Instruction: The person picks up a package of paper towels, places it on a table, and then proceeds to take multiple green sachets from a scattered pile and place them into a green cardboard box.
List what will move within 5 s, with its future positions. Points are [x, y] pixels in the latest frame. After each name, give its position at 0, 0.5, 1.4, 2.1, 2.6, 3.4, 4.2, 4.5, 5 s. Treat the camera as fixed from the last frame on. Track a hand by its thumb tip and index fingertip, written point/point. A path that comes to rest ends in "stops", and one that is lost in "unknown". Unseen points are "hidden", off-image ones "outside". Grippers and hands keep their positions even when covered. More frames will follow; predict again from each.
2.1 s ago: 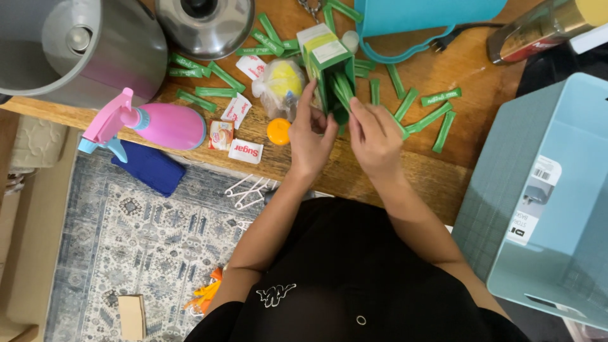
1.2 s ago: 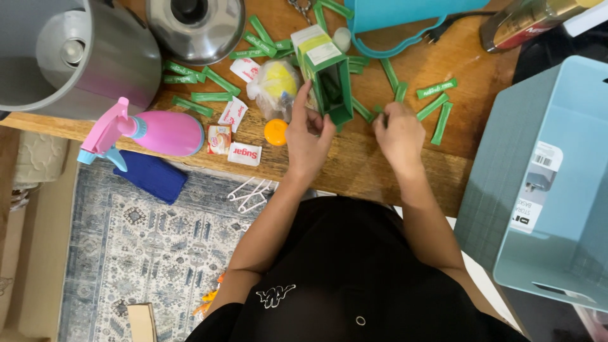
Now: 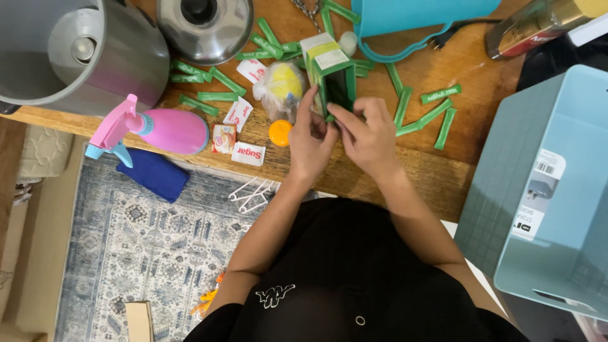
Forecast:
green cardboard box: [330, 76] [327, 80] [325, 82] [330, 85] [332, 87] [336, 89] [333, 85] stops
green stick sachet: [331, 117] [342, 109] hidden hidden hidden hidden hidden hidden hidden
green stick sachet: [403, 105] [403, 105] [403, 105] [403, 105] [403, 105] [383, 133] hidden hidden hidden
green stick sachet: [409, 128] [409, 128] [381, 106] [389, 138] hidden hidden hidden hidden hidden
right hand: [341, 116]/[329, 107] [347, 116]/[345, 109] [384, 125]/[390, 123] [387, 149]/[385, 131] [386, 146]/[390, 138] [381, 139]/[387, 135] [362, 125]/[357, 118] [349, 140]/[355, 126] [381, 148]/[389, 143]

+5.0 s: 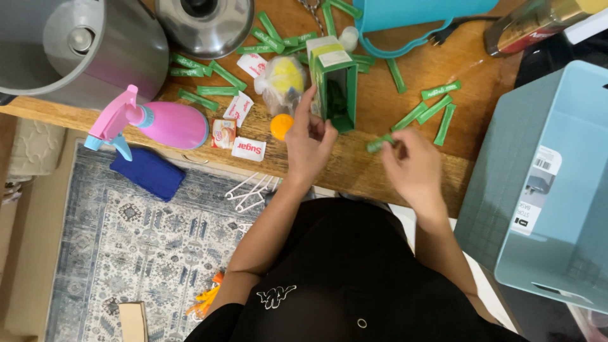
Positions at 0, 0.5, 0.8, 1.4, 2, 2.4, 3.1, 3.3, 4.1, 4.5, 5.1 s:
green stick sachet: [381, 143] [335, 111] hidden hidden hidden hidden hidden hidden hidden hidden hidden
green stick sachet: hidden hidden [339, 135] [363, 134] hidden hidden hidden hidden hidden hidden hidden
green stick sachet: hidden hidden hidden hidden hidden hidden [384, 104] [365, 109] hidden hidden hidden
green stick sachet: [396, 75] [396, 75] [396, 75] [396, 75] [396, 75] [396, 75] [396, 75] [396, 75] [396, 75] [387, 88] [382, 100]
left hand: [327, 124]/[312, 88] [322, 123]/[310, 88] [318, 119]/[303, 83] [322, 121]/[306, 87] [324, 116]/[321, 83] [325, 121]/[335, 100] [327, 118]/[336, 94] [325, 119]/[333, 94] [327, 118]/[334, 92] [326, 116]/[333, 90] [325, 112]/[335, 91]
right hand: [382, 145]/[390, 140] [345, 126]/[343, 113] [345, 140]/[351, 134] [369, 141]/[371, 137] [352, 126]/[350, 105] [342, 131]/[347, 114] [389, 125]/[391, 115] [378, 131]/[380, 128] [387, 103]/[401, 94] [388, 114]/[401, 111] [379, 120]/[389, 120]

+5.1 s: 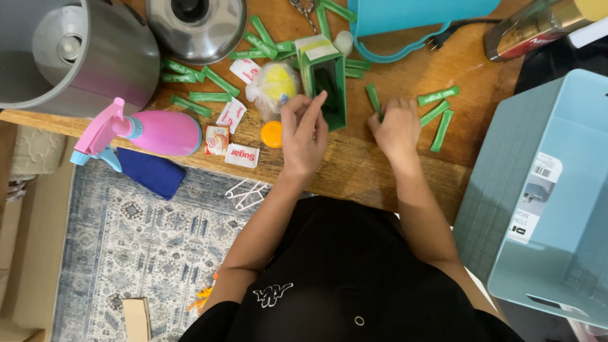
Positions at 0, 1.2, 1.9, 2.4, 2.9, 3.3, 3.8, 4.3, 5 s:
green cardboard box: [321, 80] [314, 83] [272, 127] [221, 151] [226, 144] [228, 153] [222, 151] [217, 150] [224, 158]
clear plastic bag with yellow item: [274, 88] [274, 88] [274, 88] [274, 88] [274, 88] [274, 88] [280, 65] [301, 56] [287, 72]
small bottle with orange cap: [272, 134] [272, 134] [272, 134] [272, 134] [272, 134] [272, 134] [293, 100] [316, 110] [316, 110]
white sugar packet: [242, 155] [242, 155] [242, 155] [242, 155] [242, 155] hidden hidden hidden [262, 113]
white sugar packet: [231, 114] [231, 114] [231, 114] [231, 114] [231, 114] [231, 114] [255, 81] [289, 77] [276, 99]
green stick sachet: [374, 100] [284, 141] hidden hidden hidden hidden hidden hidden hidden
left hand: [317, 112]/[325, 91] [313, 126]/[315, 101] [273, 184]/[281, 176] [231, 184]/[230, 173] [231, 177]/[229, 166] [233, 178]/[234, 169] [229, 174]/[228, 165] [227, 171]/[226, 158] [243, 177]/[246, 164]
right hand: [374, 117]/[385, 117] [330, 133]/[327, 129] [314, 165]/[315, 160] [273, 164]/[271, 146] [268, 125]/[258, 120] [249, 125]/[240, 111] [264, 110]/[257, 101] [275, 110]/[277, 100] [214, 110]/[196, 93]

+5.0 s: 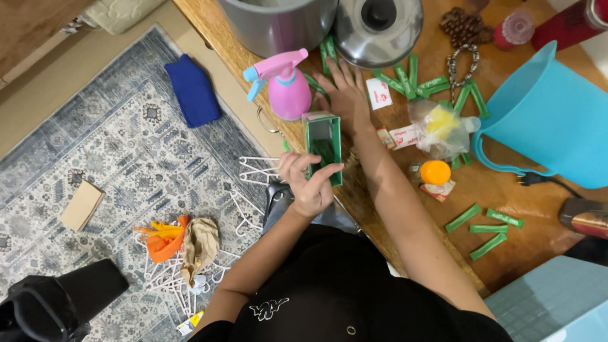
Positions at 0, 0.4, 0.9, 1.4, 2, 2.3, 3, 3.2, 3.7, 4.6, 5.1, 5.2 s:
green cardboard box: [323, 147] [325, 146] [324, 146] [325, 143] [323, 142] [326, 142] [330, 142] [329, 141] stops
white sugar packet: [385, 139] [388, 159] [398, 196] [394, 210] stops
green stick sachet: [316, 85] [320, 90] [342, 127] hidden hidden hidden hidden hidden hidden hidden hidden hidden
green stick sachet: [325, 59] [321, 71] [319, 100] stops
green stick sachet: [332, 50] [342, 67] [372, 113] [381, 156] hidden hidden hidden hidden hidden hidden hidden hidden
green stick sachet: hidden hidden hidden hidden hidden [364, 132] [364, 132] [372, 122] [366, 133] [337, 164] hidden hidden
left hand: [324, 172]/[339, 166] [318, 165]/[341, 156] [319, 168]/[337, 153] [326, 165]/[334, 147] [330, 163]/[324, 139] [332, 163]/[322, 137] [338, 166]/[328, 140] [343, 168]/[332, 142] [332, 165]/[339, 147] [344, 169]/[336, 142] [341, 168]/[343, 149] [342, 168]/[342, 147]
right hand: [318, 95]/[316, 72] [330, 104]/[331, 84] [344, 148]/[353, 130] [338, 121]/[340, 116] [364, 119]/[363, 115] [370, 156]/[370, 152] [366, 146]/[359, 131] [362, 145]/[367, 126] [375, 138]/[372, 133] [343, 171]/[339, 159] [366, 158]/[367, 146] [365, 158]/[363, 147]

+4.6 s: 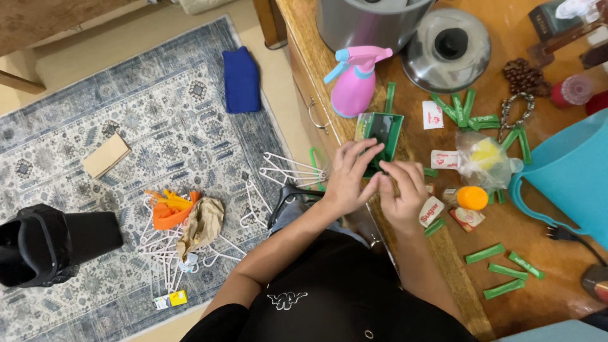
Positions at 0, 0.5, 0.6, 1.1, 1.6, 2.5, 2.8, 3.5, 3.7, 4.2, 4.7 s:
green stick sachet: hidden [396, 172] [396, 171] [410, 161] [388, 169] [378, 173] [376, 180] [373, 159] [372, 153] hidden hidden
left hand: [380, 174]/[383, 145] [379, 171]/[387, 153] [379, 172]/[387, 151] [381, 172]/[384, 144] [382, 173]/[385, 143] [381, 172]/[391, 151] [382, 178]/[398, 159] [379, 173]/[390, 150] [381, 172]/[391, 151] [378, 165]/[387, 137] [383, 175]/[381, 135]
right hand: [381, 174]/[380, 162] [392, 178]/[396, 166] [391, 177]/[392, 166] [408, 155]/[409, 159] [380, 167]/[380, 157] [384, 176]/[379, 173] [382, 178]/[379, 176] [385, 175]/[381, 172] [382, 174]/[377, 173] [381, 170]/[377, 152] [377, 173]/[374, 170]

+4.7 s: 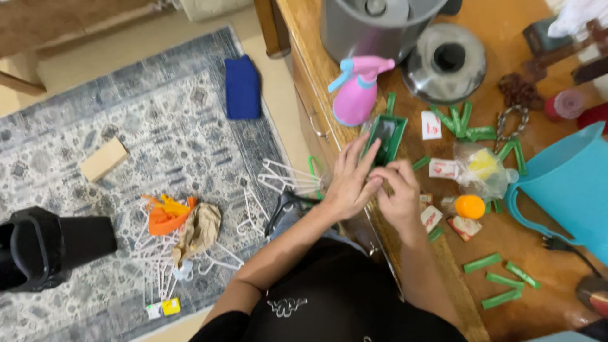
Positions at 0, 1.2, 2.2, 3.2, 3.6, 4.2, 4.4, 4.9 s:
green cardboard box: [385, 141] [383, 159] [382, 154] [367, 160] [370, 157] [377, 160] stops
green stick sachet: [390, 105] [390, 105] [390, 105] [390, 105] [418, 127] [414, 186] [404, 182] hidden
green stick sachet: [421, 163] [421, 163] [421, 163] [421, 163] [421, 163] [421, 163] [421, 163] [399, 181]
left hand: [380, 178]/[378, 139] [361, 181]/[367, 153] [365, 189]/[368, 162] [354, 184]/[354, 161] [359, 180]/[360, 157] [364, 188]/[367, 164] stops
right hand: [373, 177]/[371, 174] [389, 181]/[391, 183] [380, 171]/[382, 149] [383, 134]/[388, 131] [396, 147]/[400, 148] [378, 201]/[385, 208] [376, 188]/[384, 195] [398, 189]/[402, 174]

